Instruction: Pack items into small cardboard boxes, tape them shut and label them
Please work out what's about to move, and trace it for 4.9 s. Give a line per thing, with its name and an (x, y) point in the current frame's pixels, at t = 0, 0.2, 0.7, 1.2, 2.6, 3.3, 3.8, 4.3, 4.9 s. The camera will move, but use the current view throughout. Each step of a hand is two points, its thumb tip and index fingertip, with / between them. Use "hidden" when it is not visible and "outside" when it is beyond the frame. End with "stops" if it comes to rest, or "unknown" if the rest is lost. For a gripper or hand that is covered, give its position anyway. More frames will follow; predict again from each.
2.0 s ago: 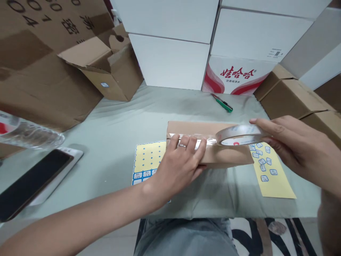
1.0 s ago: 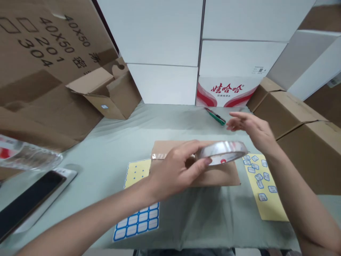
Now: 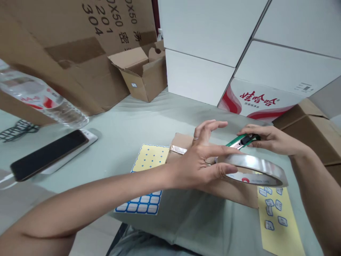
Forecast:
taped small cardboard box: (214, 172) (214, 172) (214, 172) (214, 172) (213, 174) outside (250, 174) (232, 170) (235, 167)
roll of clear tape: (251, 171) (253, 174) (236, 158) (243, 164) (188, 156) (186, 150) (186, 147) (181, 147) (181, 147)
green utility knife: (241, 142) (237, 136) (235, 131) (237, 135) (260, 157) (260, 157) (260, 157) (260, 157) hidden
left hand: (235, 171)/(239, 157) (237, 176)/(241, 160) (218, 163)/(236, 145) (227, 162)/(225, 155) (187, 150)/(185, 151) unknown
right hand: (246, 143)/(236, 137) (245, 134)/(233, 130) (241, 132)/(227, 130) (244, 133)/(227, 135) (228, 206)/(243, 158) outside (232, 202)/(296, 200) (300, 246)/(296, 234) (278, 230)/(276, 224)

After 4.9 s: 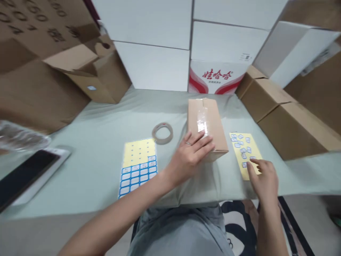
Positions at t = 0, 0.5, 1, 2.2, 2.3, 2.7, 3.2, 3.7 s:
sheet of blue-bordered labels: (139, 167) (141, 167) (150, 179) (167, 189) (166, 191) (168, 183) (136, 160) (136, 161)
small blue-bordered label with writing: (152, 159) (153, 158) (167, 171) (184, 182) (183, 184) (186, 183) hidden hidden
left hand: (206, 154)/(219, 145) (144, 163)/(126, 152) (145, 174)/(154, 168) (168, 191)/(178, 178) (169, 190)/(177, 179) (170, 185)/(178, 172) (137, 150)/(117, 134) (204, 159)/(204, 141)
right hand: (247, 162)/(247, 160) (168, 184)/(166, 171) (166, 174)/(171, 173) (182, 187)/(178, 181) (182, 188)/(177, 183) (189, 184)/(184, 188) (213, 164)/(204, 164) (207, 161)/(201, 160)

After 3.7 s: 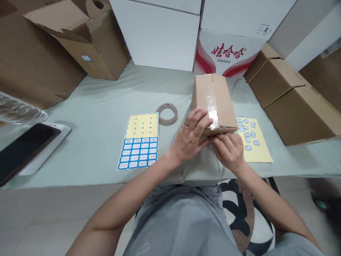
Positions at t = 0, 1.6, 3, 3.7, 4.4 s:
taped small cardboard box: (214, 107) hidden (309, 126) stops
yellow sheet with scattered stickers: (253, 139) (253, 139) (253, 139) (243, 108) (234, 91)
small cardboard box with notched flaps: (88, 46) (88, 46) (88, 46) (88, 46) (38, 49)

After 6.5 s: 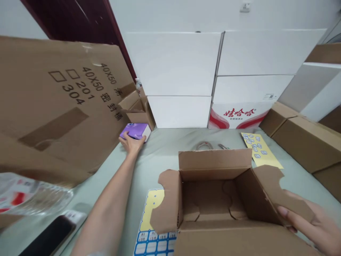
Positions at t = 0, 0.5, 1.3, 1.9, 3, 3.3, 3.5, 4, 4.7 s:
sheet of blue-bordered labels: (153, 229) (153, 229) (153, 229) (153, 229) (153, 229) (153, 229) (158, 238) stops
small cardboard box with notched flaps: (226, 206) (229, 204) (229, 204) (226, 200) (235, 208) (234, 206) (235, 207) (233, 210) (231, 214)
purple tissue pack: (154, 135) (173, 133) (220, 207) (220, 207) hidden hidden hidden hidden hidden

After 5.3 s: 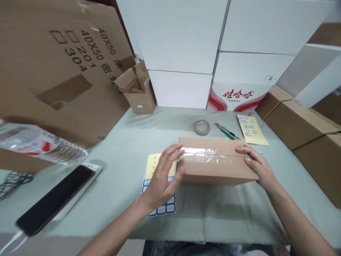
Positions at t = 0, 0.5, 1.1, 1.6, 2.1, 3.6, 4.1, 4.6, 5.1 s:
roll of clear tape: (201, 127) (201, 127) (201, 127) (201, 127) (201, 127) (201, 127) (201, 127) (217, 119) (227, 134)
small cardboard box with notched flaps: (217, 161) (217, 164) (215, 164) (214, 166) (214, 166) (220, 165) (216, 165) (217, 169) (217, 169)
small white and blue sticker: hidden hidden hidden (197, 137) (238, 131) hidden hidden hidden hidden
left hand: (180, 167)/(186, 152) (170, 165)/(176, 162) (173, 169)/(175, 171) (197, 137)/(197, 135) (196, 127)/(196, 124) (196, 173)/(205, 156) (206, 130)/(205, 124) (224, 116)/(215, 124) (245, 151)/(244, 148)
right hand: (244, 156)/(237, 152) (245, 156)/(240, 151) (245, 155)/(238, 151) (224, 136)/(221, 134) (233, 133)/(234, 133) (256, 178)/(247, 156) (243, 184)/(238, 168) (260, 171)/(256, 163) (277, 147)/(276, 132)

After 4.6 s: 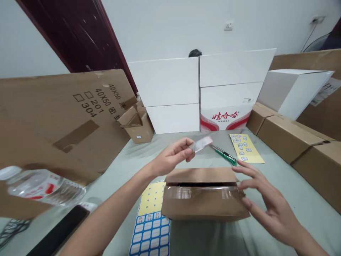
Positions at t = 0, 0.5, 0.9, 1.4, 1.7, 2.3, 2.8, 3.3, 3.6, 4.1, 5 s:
roll of clear tape: (200, 145) (205, 162) (198, 170) (185, 195) (180, 193) (190, 175) (189, 176) (188, 178) (177, 185) (180, 183) (178, 186)
green utility knife: (224, 154) (224, 154) (224, 154) (224, 154) (224, 154) (224, 154) (224, 154) (224, 154) (224, 154) (224, 154) (237, 164)
left hand: (195, 148)/(194, 152) (205, 182)/(210, 177) (207, 207)/(199, 199) (188, 206)/(181, 212) (174, 191)/(168, 205) (191, 181)/(180, 191) (187, 188)/(183, 200) (190, 186)/(177, 193) (169, 188)/(167, 200) (173, 187)/(175, 189) (160, 194)/(165, 192)
right hand: (242, 196)/(236, 188) (229, 175)/(227, 162) (224, 173)/(227, 181) (215, 178)/(221, 183) (216, 183)/(218, 186) (219, 181)/(221, 186) (217, 181)/(221, 185) (204, 224)/(195, 185) (212, 227)/(197, 186) (211, 221)/(197, 188) (236, 170)/(232, 160)

